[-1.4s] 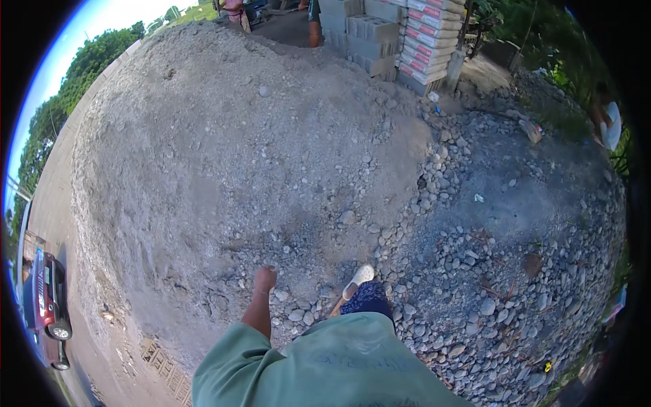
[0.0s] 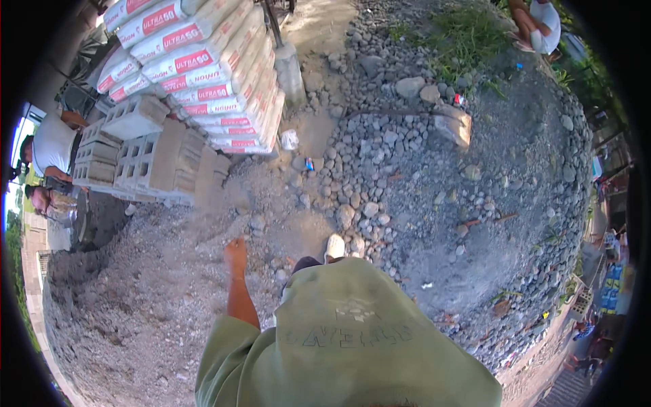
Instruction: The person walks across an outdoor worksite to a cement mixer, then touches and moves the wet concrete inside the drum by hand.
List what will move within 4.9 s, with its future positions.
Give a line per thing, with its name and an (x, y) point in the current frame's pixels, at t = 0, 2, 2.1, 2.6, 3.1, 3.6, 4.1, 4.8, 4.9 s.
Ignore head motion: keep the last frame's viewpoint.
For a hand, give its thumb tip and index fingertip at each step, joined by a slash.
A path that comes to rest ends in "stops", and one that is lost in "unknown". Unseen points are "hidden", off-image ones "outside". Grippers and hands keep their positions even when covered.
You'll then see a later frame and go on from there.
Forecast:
left hand: (244, 238)/(242, 240) outside/(310, 3) outside outside outside outside outside outside outside
right hand: (419, 289)/(410, 299) (389, 14)/(388, 18) (379, 21)/(381, 26) outside/(368, 1) outside outside outside outside outside

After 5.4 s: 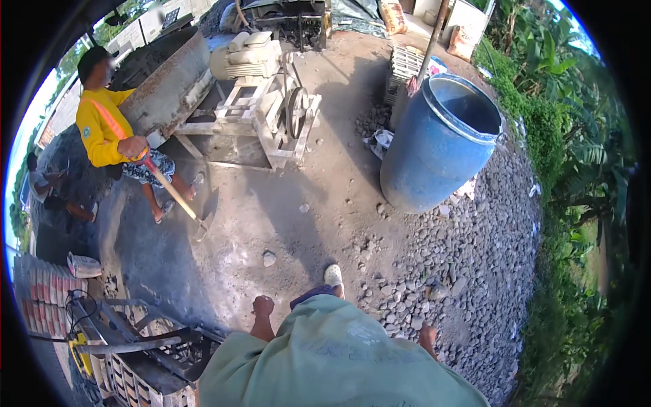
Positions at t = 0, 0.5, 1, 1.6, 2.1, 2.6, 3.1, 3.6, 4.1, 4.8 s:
left hand: (269, 298)/(269, 300) (323, 166)/(322, 159) (362, 96)/(362, 90) (347, 44)/(346, 43) (310, 40)/(307, 43) (270, 40)/(271, 46) (245, 37)/(246, 43) (229, 25)/(224, 31) (194, 33)/(188, 39) (188, 37)/(182, 42)
right hand: (424, 318)/(423, 331) (407, 209)/(413, 217) (408, 69)/(419, 75) (411, 113)/(415, 117) (385, 54)/(383, 58) (347, 58)/(347, 61) (300, 40)/(305, 46) (227, 26)/(225, 32) (190, 26)/(185, 30) (195, 23)/(190, 29)

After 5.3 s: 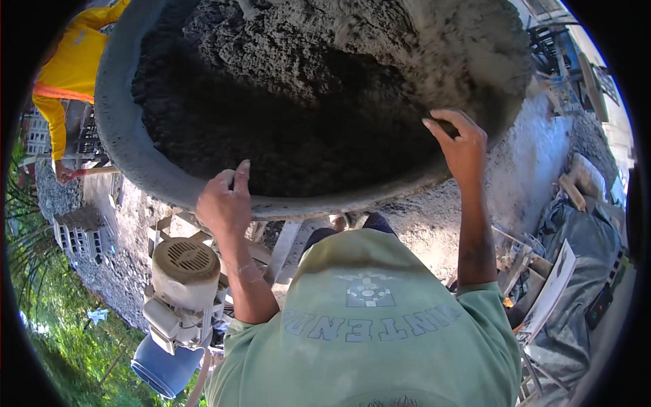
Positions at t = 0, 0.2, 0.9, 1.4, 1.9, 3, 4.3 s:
left hand: (242, 173)/(238, 173) (235, 165)/(221, 142) (284, 132)/(259, 118) (264, 126)/(251, 124) (257, 135)/(245, 131) (248, 139)/(222, 131) (240, 142)/(199, 142)
right hand: (431, 122)/(438, 111) (425, 113)/(436, 99) (431, 75)/(430, 75) (450, 71)/(447, 70) (457, 68)/(450, 66) (450, 72)/(451, 70) (472, 69)/(480, 51)

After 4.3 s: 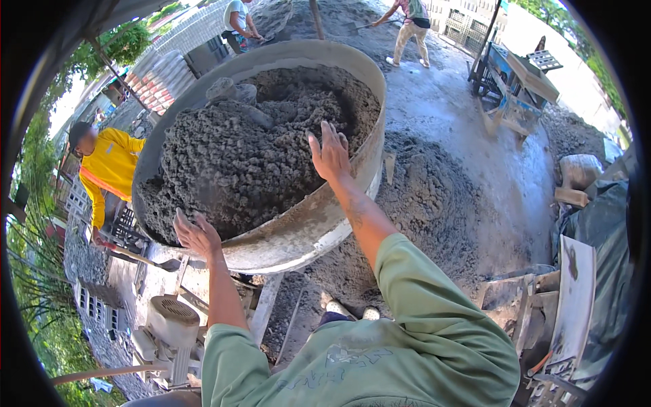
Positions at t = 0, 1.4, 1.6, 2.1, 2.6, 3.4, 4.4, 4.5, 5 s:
left hand: (197, 213)/(178, 210) (197, 215)/(179, 210) (205, 216)/(187, 203) (216, 224)/(216, 222) (245, 234)/(243, 213) (227, 221)/(206, 207) (223, 222)/(221, 222) (224, 222)/(222, 222) (217, 222)/(198, 219)
right hand: (311, 136)/(325, 121) (312, 144)/(322, 129) (312, 147)/(313, 152) (311, 161)/(316, 152) (320, 150)/(327, 147) (327, 142)/(332, 135) (353, 138)/(345, 146) (352, 139)/(345, 147) (342, 136)/(338, 143)

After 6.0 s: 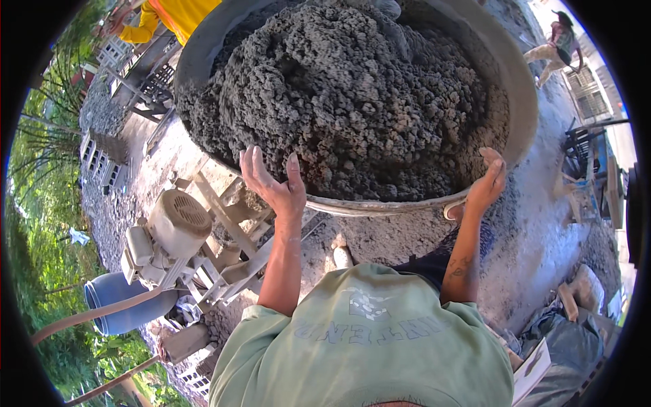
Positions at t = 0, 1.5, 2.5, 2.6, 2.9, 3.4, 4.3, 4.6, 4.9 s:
left hand: (292, 156)/(255, 149) (309, 155)/(301, 148) (314, 157)/(308, 155) (314, 157)/(309, 154) (313, 156)/(307, 152) (313, 156)/(308, 154) (311, 155)/(307, 151) stops
right hand: (501, 161)/(487, 148) (494, 157)/(493, 150) (479, 153)/(482, 155) stops

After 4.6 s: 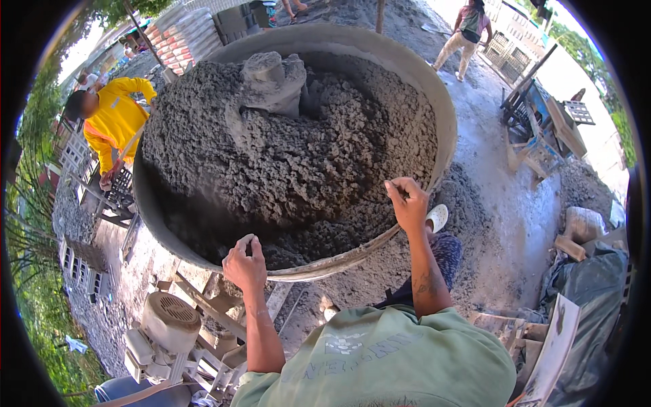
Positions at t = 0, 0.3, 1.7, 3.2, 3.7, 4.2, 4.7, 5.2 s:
gray cement-coated stone: hidden hidden hidden hidden (257, 182) (256, 189) (254, 195) (255, 203)
dark lump of wet concrete: hidden hidden hidden hidden hidden hidden (282, 236) (305, 218)
left hand: (254, 239)/(249, 236) (252, 240)/(248, 236) (239, 248)/(215, 246) (247, 249)/(244, 253) (262, 249)/(257, 237) (262, 183)/(267, 173) (256, 192)/(253, 185) (260, 209)/(257, 197)
right hand: (389, 183)/(394, 183) (390, 183)/(395, 182) (415, 182)/(421, 160) (399, 185)/(399, 194) (352, 189)/(360, 194) (299, 235)/(295, 235) (305, 236)/(289, 235) (315, 222)/(304, 211)

